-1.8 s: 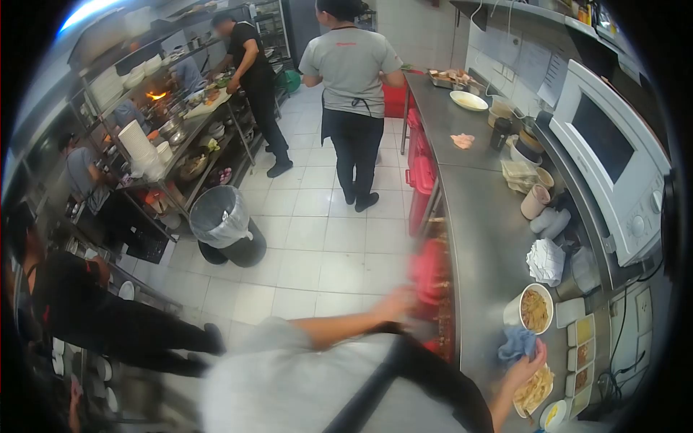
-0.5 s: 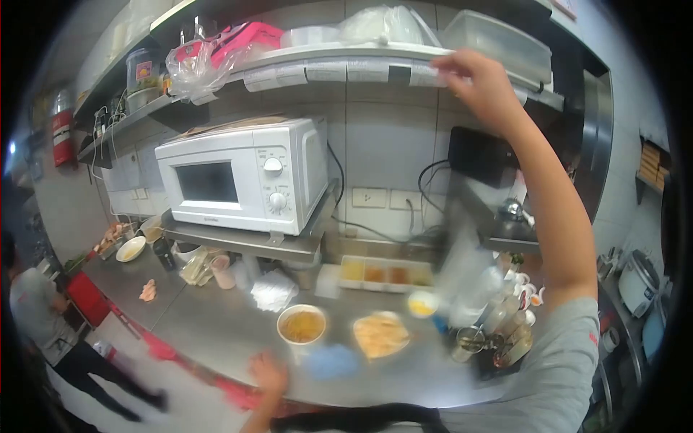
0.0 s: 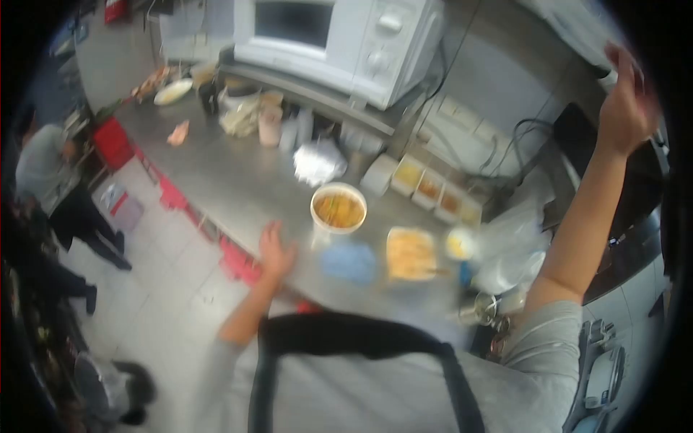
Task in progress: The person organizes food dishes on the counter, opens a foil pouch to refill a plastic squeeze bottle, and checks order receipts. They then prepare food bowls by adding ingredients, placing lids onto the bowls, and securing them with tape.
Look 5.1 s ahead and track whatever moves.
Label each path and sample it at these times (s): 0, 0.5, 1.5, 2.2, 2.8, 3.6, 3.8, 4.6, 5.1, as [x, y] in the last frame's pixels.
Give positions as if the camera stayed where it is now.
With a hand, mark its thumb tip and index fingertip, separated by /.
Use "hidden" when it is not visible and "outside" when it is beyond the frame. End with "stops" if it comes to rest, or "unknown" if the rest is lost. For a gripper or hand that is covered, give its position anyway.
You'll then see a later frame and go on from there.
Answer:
white paper takeaway bowl of food: [338, 210] [338, 210] [338, 210] [337, 211] [301, 249] [337, 295] [378, 319] [424, 331] [425, 329]
clear round plastic lid: hidden [332, 234] [338, 206] [336, 210] [301, 248] [337, 294] [378, 318] [425, 330] [427, 329]
left hand: [293, 244]/[277, 222] [309, 246]/[302, 237] [320, 203]/[328, 181] [323, 186]/[328, 180] [278, 232]/[277, 226] [333, 268]/[334, 266] [379, 294]/[382, 290] [445, 313]/[447, 311] [443, 312]/[443, 309]

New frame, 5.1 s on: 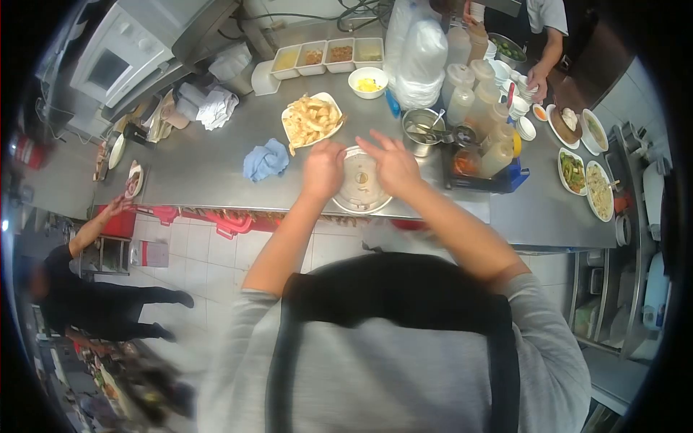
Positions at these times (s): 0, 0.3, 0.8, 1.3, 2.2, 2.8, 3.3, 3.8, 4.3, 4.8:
white paper takeaway bowl of food: [361, 181] [359, 162] stops
clear round plastic lid: [361, 180] [358, 160] stops
strip of clear tape: hidden hidden hidden hidden hidden [359, 159] [336, 159] [339, 157] [339, 157] hidden
square white dish of meat with onion rings: [134, 181] [134, 181] [134, 181] [134, 181] [134, 181] [134, 181] [134, 181] [134, 181] [148, 166] [157, 170]
left hand: [343, 152]/[343, 149] [349, 157]/[346, 140] [396, 193]/[384, 147] [513, 206]/[518, 214] [519, 201]/[512, 200] [321, 167]/[296, 165] [312, 172]/[289, 156] [173, 166]/[171, 169] [154, 159]/[159, 159] [149, 182]/[157, 179]
right hand: [382, 159]/[362, 138] [380, 159]/[361, 141] [529, 109]/[530, 99] [529, 159]/[533, 151] [527, 269]/[533, 255] [417, 140]/[409, 119] [375, 158]/[376, 138] [391, 154]/[391, 149] [366, 181]/[363, 179] [303, 138]/[302, 128]

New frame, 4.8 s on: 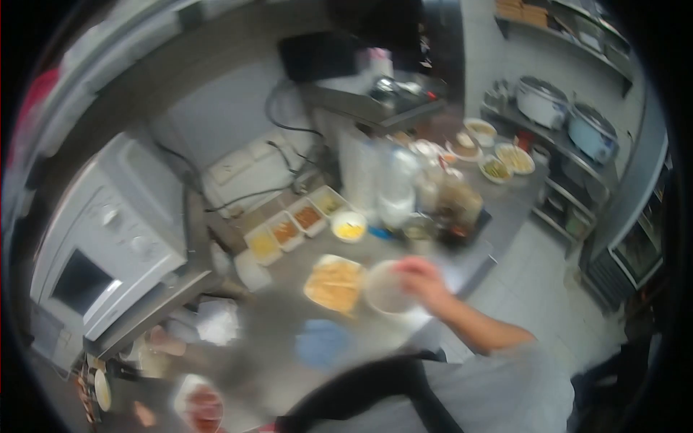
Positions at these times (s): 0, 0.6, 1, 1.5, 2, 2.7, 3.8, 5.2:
square white dish of meat with onion rings: [200, 406] [480, 219] [520, 187] [491, 189] stops
paper order receipt: hidden hidden hidden hidden hidden [244, 313] [253, 344] hidden
left hand: [201, 421]/[204, 415] [448, 253]/[442, 247] [518, 210]/[502, 197] [449, 254]/[421, 244] [391, 315]/[362, 293] [279, 405]/[265, 392] [275, 394]/[259, 394] [380, 316]/[340, 289]
right hand: [402, 280]/[393, 275] [511, 232]/[491, 211] [534, 202]/[530, 194] [496, 195]/[496, 192] [513, 92]/[506, 80] [256, 309]/[241, 288] [275, 333]/[260, 338] [389, 264]/[377, 226]

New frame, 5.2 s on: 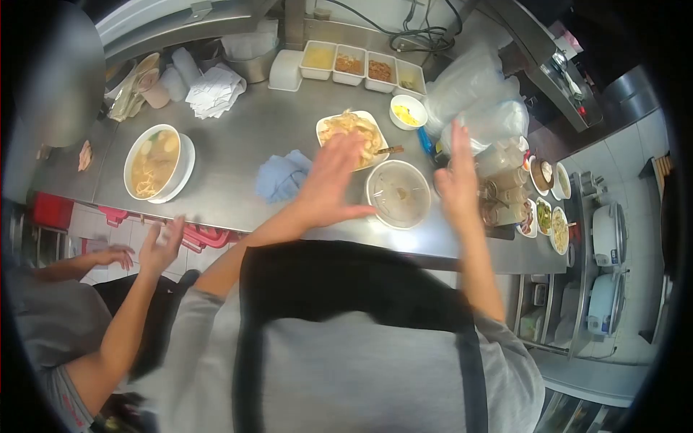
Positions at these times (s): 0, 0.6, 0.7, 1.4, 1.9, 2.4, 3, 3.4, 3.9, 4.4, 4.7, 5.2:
white bowl of noodle soup on a saucer: [155, 163] [155, 163] [155, 163] [153, 162] [177, 151] [236, 135] [253, 130] stops
left hand: [369, 206]/[361, 143] [237, 182]/[205, 169] [160, 200]/[144, 204] [128, 190]/[131, 182] [150, 180]/[148, 172] [208, 168]/[199, 157] [228, 169]/[209, 158] [225, 181]/[205, 165] [226, 181]/[206, 164] [226, 182]/[206, 166] [227, 181]/[206, 167] [128, 195]/[90, 181]
right hand: [431, 169]/[455, 126] [401, 225]/[399, 187] [414, 199]/[410, 169] [170, 142]/[176, 135] [204, 121]/[199, 126] [266, 105]/[257, 109] [332, 62]/[334, 62] [325, 60]/[327, 54] [329, 47]/[331, 42] [335, 53]/[340, 47] [328, 23]/[333, 17] [247, 94]/[255, 92]

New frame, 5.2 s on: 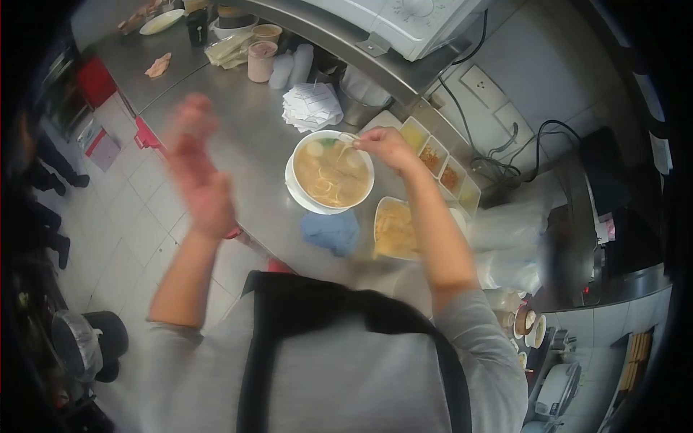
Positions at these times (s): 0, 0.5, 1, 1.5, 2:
right hand: [355, 145]/[360, 146] [334, 163]/[343, 143] [345, 190]/[349, 169] [355, 171]/[353, 163] [404, 184]/[403, 163]

